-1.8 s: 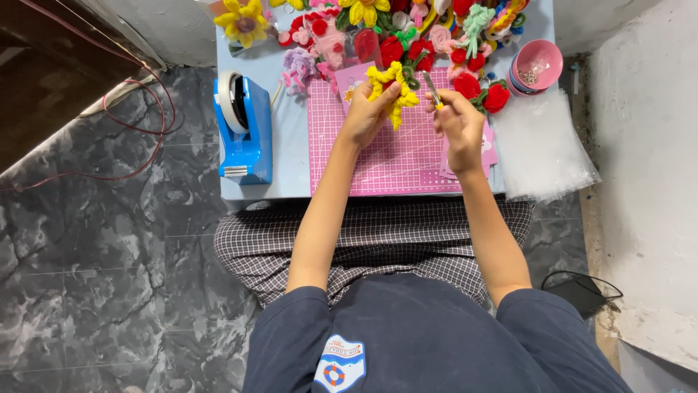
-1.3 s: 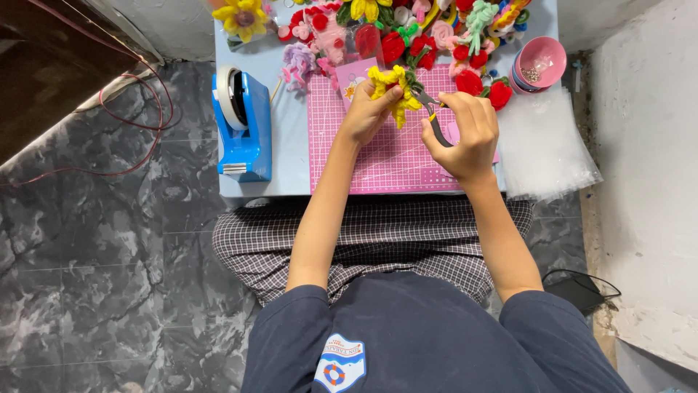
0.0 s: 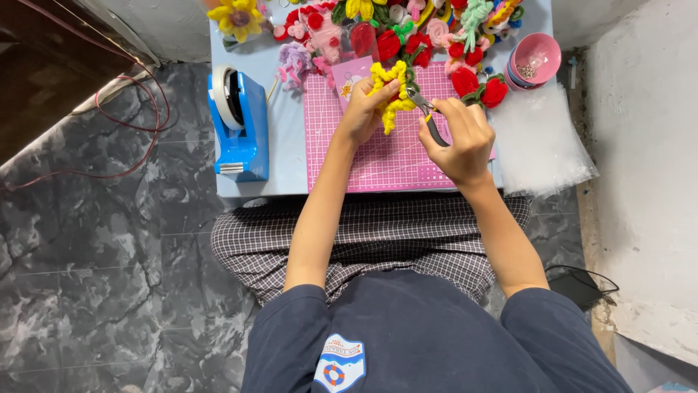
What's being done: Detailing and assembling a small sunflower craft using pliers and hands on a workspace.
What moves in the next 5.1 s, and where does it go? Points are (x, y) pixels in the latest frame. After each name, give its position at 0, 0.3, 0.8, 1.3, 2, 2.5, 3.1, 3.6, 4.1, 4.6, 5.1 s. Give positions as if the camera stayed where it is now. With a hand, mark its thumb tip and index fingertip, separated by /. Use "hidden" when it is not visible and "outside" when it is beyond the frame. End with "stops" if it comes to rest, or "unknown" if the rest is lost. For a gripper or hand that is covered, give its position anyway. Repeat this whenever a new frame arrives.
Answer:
black and yellow handled pliers: (433, 114) (437, 114) (437, 119) (436, 120) (437, 117) (436, 113) (442, 109) (450, 115) (439, 111) stops
left hand: (399, 85)/(402, 86) (402, 87)/(405, 90) (400, 92)/(411, 85) (404, 95)/(413, 85) (409, 101)/(407, 89) (408, 99)/(410, 90) (408, 101)/(408, 93) (405, 97)/(400, 93) (406, 98)/(405, 90) (407, 98)/(406, 99) (404, 91)/(401, 95)
right hand: (423, 114)/(435, 105) (429, 113)/(439, 104) (425, 119)/(436, 105) (424, 122)/(434, 109) (428, 117)/(432, 96) (423, 113)/(441, 80) (429, 116)/(436, 94) (434, 123)/(431, 112) (437, 116)/(440, 98) (426, 101)/(445, 102) (432, 99)/(445, 103)

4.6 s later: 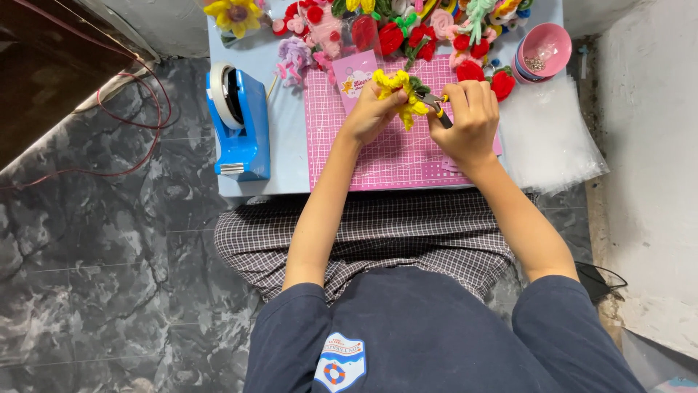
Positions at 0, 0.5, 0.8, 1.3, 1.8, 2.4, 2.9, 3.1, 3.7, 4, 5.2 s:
left hand: (409, 95)/(407, 96) (406, 88)/(403, 92) (402, 82)/(402, 81) (405, 90)/(406, 86) (412, 93)/(413, 91) (410, 93)/(405, 100) (411, 96)/(411, 96) (412, 97)/(413, 95) (412, 95)/(415, 93) (412, 94)/(412, 90) (418, 103)/(413, 101)
right hand: (428, 98)/(448, 99) (434, 95)/(449, 100) (425, 102)/(433, 120) (436, 104)/(443, 92) (438, 101)/(449, 93) (428, 109)/(456, 109) (425, 120)/(448, 114) (425, 124)/(450, 116) (429, 121)/(447, 132) (424, 130)/(435, 142) (450, 125)/(464, 119)

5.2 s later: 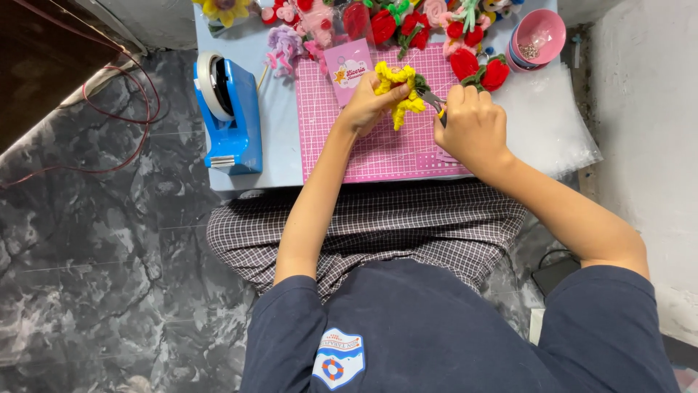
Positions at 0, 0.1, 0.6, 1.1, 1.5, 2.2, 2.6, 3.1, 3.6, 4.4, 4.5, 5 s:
yellow star-shaped pipe-cleaner flower: (401, 90) (402, 90) (399, 84) (398, 87) (395, 87) (393, 82) (365, 61) (371, 59) (391, 60) (388, 68) stops
black and yellow handled pliers: (443, 109) (445, 110) (442, 107) (444, 107) (442, 107) (446, 104) (439, 79) (411, 71) (413, 76) (418, 87) stops
left hand: (411, 93)/(406, 92) (412, 92)/(411, 84) (406, 85)/(407, 80) (408, 90)/(406, 80) (406, 90)/(405, 85) (404, 85)/(402, 78) (366, 53)/(364, 48) (372, 56)/(371, 43) (393, 65)/(390, 44) (387, 58)/(388, 51) (383, 54)/(383, 45) (388, 58)/(387, 46)
right hand: (443, 116)/(458, 109) (446, 114)/(459, 110) (434, 114)/(446, 113) (439, 111)/(453, 99) (437, 113)/(454, 104) (440, 112)/(455, 97) (429, 86)/(452, 66) (397, 71)/(420, 52) (406, 55)/(402, 41) (431, 45)/(423, 52) (448, 39)/(437, 50) (404, 55)/(400, 43)

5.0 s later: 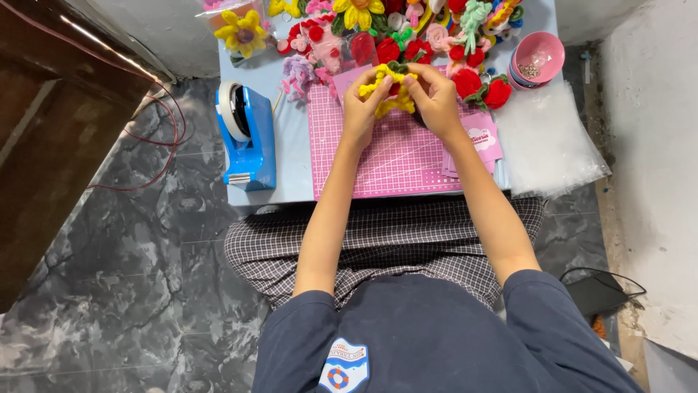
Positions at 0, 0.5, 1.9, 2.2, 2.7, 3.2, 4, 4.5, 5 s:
left hand: (391, 81)/(390, 69) (391, 82)/(392, 82) (395, 88)/(392, 80) (387, 80)/(381, 78) (395, 89)/(386, 90) (391, 86)/(382, 89) (399, 92)/(399, 81) (396, 88)/(395, 77) (393, 85)/(389, 81)
right hand: (406, 77)/(402, 67) (411, 81)/(409, 73) (404, 85)/(408, 81) (419, 82)/(413, 74) (398, 93)/(405, 91) (440, 97)/(433, 105) (410, 86)/(415, 89) (440, 78)/(444, 57) (398, 94)/(403, 90)

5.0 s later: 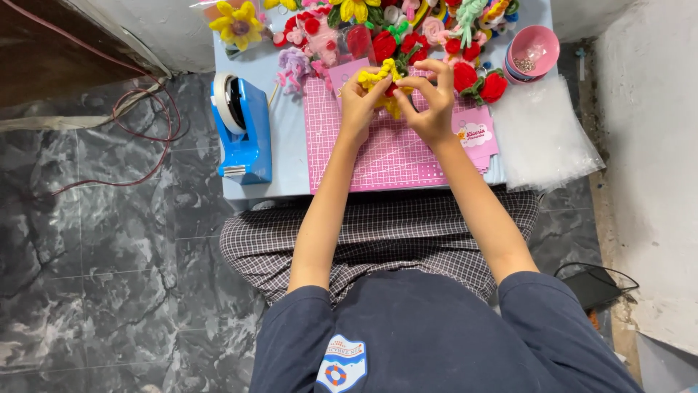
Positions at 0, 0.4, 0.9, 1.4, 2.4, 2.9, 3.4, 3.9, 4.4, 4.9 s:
yellow star-shaped pipe-cleaner flower: (385, 84) (385, 81) (384, 81) (399, 71) (403, 75) (399, 77) (392, 73) (395, 77) (394, 86) (394, 94)
left hand: (390, 79)/(386, 75) (386, 76)/(381, 71) (382, 74)/(374, 68) (396, 68)/(391, 43) (386, 74)/(369, 53) (399, 102)/(394, 89) (386, 95)/(383, 89) (391, 98)/(388, 94) (394, 98)/(371, 71) (387, 99)/(382, 89)
right hand: (396, 87)/(400, 83) (393, 85)/(397, 79) (427, 86)/(415, 91) (404, 78)/(422, 58) (430, 74)/(429, 68) (423, 73)/(423, 66) (438, 67)/(432, 61) (399, 84)/(413, 67) (404, 85)/(417, 77) (406, 80)/(404, 86)

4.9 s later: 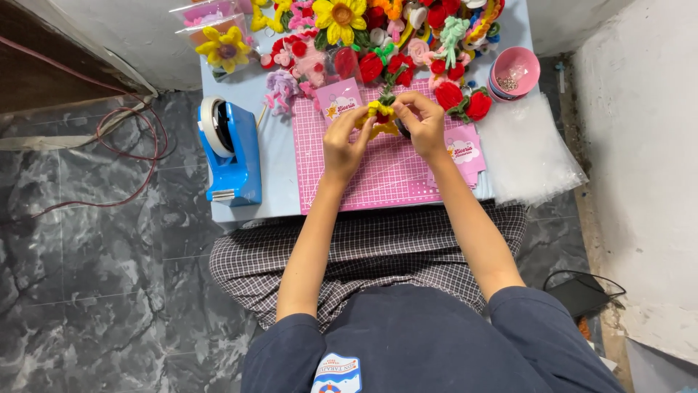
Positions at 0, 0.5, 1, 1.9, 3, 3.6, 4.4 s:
yellow star-shaped pipe-cleaner flower: (382, 115) (380, 114) (382, 113) (382, 120) (388, 123) (388, 122) (384, 134)
right hand: (393, 102)/(391, 107) (386, 108)/(388, 105) (399, 101)/(396, 103) (391, 109)/(388, 106) (378, 121)/(381, 100) (379, 123)/(381, 101) (383, 117)/(388, 117)

